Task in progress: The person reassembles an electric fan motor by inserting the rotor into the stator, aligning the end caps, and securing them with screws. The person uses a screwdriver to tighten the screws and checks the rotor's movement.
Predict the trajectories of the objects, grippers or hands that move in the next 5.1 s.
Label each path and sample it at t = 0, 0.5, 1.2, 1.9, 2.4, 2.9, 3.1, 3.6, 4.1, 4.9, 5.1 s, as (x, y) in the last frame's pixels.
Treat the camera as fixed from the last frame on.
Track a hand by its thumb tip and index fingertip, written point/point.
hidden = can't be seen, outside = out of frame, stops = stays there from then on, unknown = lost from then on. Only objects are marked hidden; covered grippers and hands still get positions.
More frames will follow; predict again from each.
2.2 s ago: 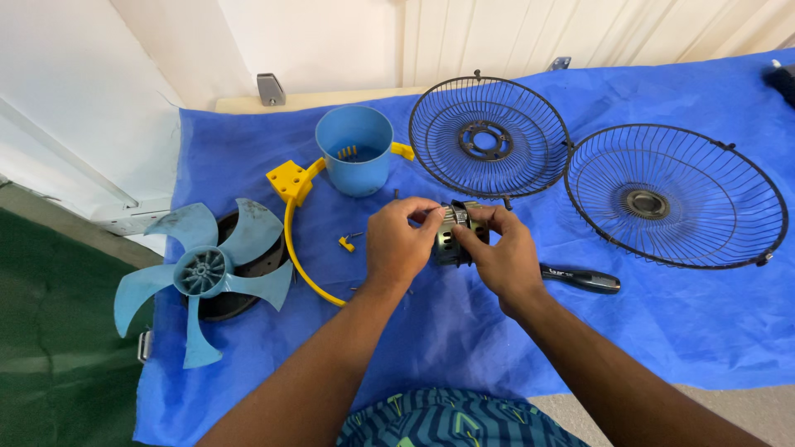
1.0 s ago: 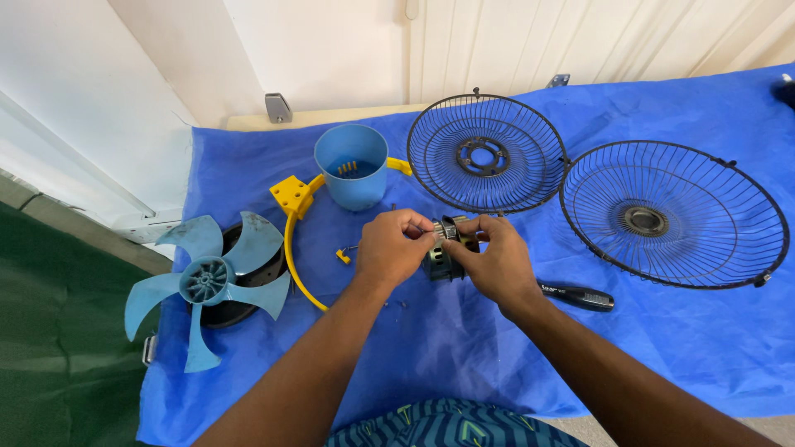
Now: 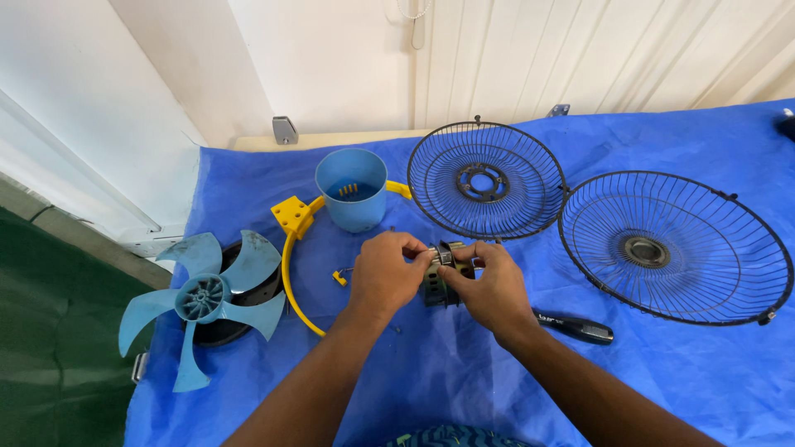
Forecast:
left hand: (431, 252)/(423, 250) (431, 255)/(424, 250) (438, 265)/(423, 250) (435, 277)/(430, 257) (435, 282)/(430, 261) (434, 279)/(428, 253) (433, 268)/(429, 253) (435, 265)/(433, 256) (438, 273)/(434, 265) (456, 320)/(405, 233) (438, 312)/(398, 244)
right hand: (442, 270)/(456, 258) (443, 269)/(458, 258) (440, 269)/(456, 257) (442, 270)/(457, 258) (458, 264)/(458, 253) (458, 261)/(460, 254) (464, 255)/(465, 248) (459, 255)/(460, 250) (458, 253)/(461, 250) (463, 267)/(461, 233) (467, 307)/(465, 230)

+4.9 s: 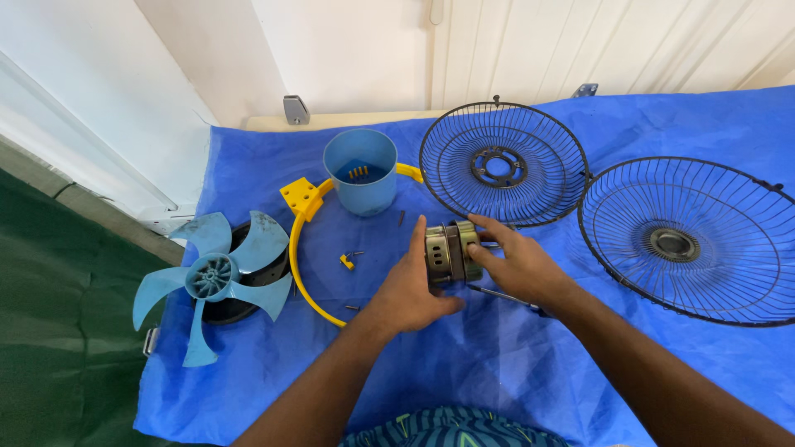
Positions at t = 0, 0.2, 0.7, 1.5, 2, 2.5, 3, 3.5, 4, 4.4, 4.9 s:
metal fan motor: (453, 253) (451, 245) (457, 238) (448, 261) (445, 260) (443, 254) stops
long silver screw: (385, 310) (385, 310) (385, 310) (385, 310) (385, 310) (385, 310) (385, 310) (385, 310) (382, 308) (388, 293) (417, 303)
left hand: (463, 306)/(415, 216) (446, 297)/(408, 227) (440, 274)/(437, 231) (446, 281)/(430, 235) (457, 269)/(426, 234) (456, 268)/(416, 230) (455, 254)/(410, 230) (424, 241)/(411, 233) (375, 317)/(382, 304) (385, 296)/(383, 290) (415, 299)/(408, 282)
right hand: (474, 252)/(474, 218) (476, 293)/(478, 215) (463, 265)/(480, 216) (478, 212)/(478, 277) (475, 224)/(483, 294) (471, 231)/(478, 272) (466, 235)/(466, 251) (466, 238)/(466, 228) (482, 234)/(485, 219) (442, 298)/(443, 286) (423, 307)/(422, 299)

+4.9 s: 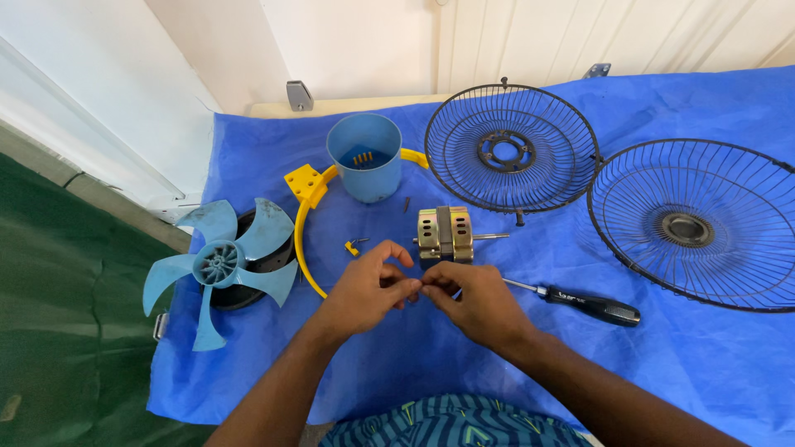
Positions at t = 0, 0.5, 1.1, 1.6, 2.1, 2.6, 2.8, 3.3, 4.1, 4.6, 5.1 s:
long silver screw: (419, 287) (475, 206) (460, 208) (455, 207) (448, 207) hidden hidden hidden hidden hidden hidden
small metal nut: (410, 302) (410, 302) (410, 302) (410, 302) (410, 302) (410, 302) (411, 290) (413, 258) (415, 205) (424, 205) (428, 204)
left hand: (417, 283)/(410, 267) (424, 231)/(418, 213) (443, 223)/(434, 208) (429, 214)/(432, 208) (432, 214)/(432, 206) (401, 239)/(398, 230) (408, 307)/(406, 285) (409, 305)/(405, 289) (414, 205)/(408, 207) (424, 204)/(415, 205) (429, 202)/(423, 205)
right hand: (426, 291)/(425, 284) (484, 209)/(487, 206) (466, 210)/(468, 208) (465, 207)/(463, 200) (459, 206)/(452, 199) (469, 208)/(466, 202) (471, 220)/(470, 215) (439, 285)/(437, 273) (451, 222)/(450, 214) (465, 207)/(462, 202) (456, 209)/(460, 209)

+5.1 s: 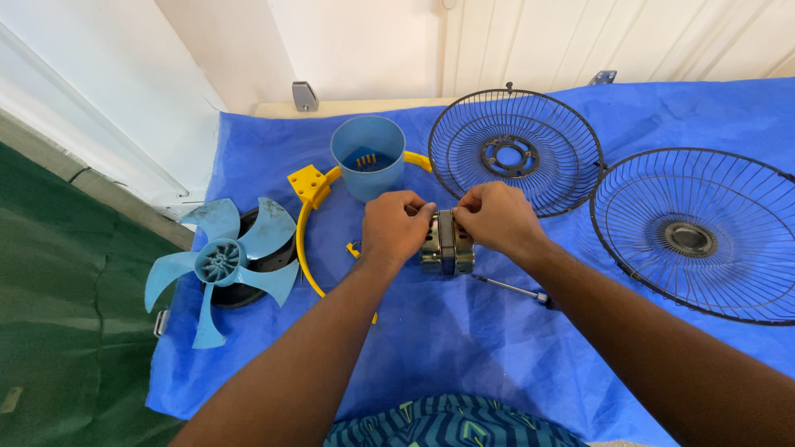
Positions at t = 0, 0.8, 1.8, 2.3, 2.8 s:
left hand: (432, 206)/(426, 208) (429, 210)/(427, 206) (399, 210)/(399, 200) (411, 196)/(412, 195) (423, 209)/(422, 201)

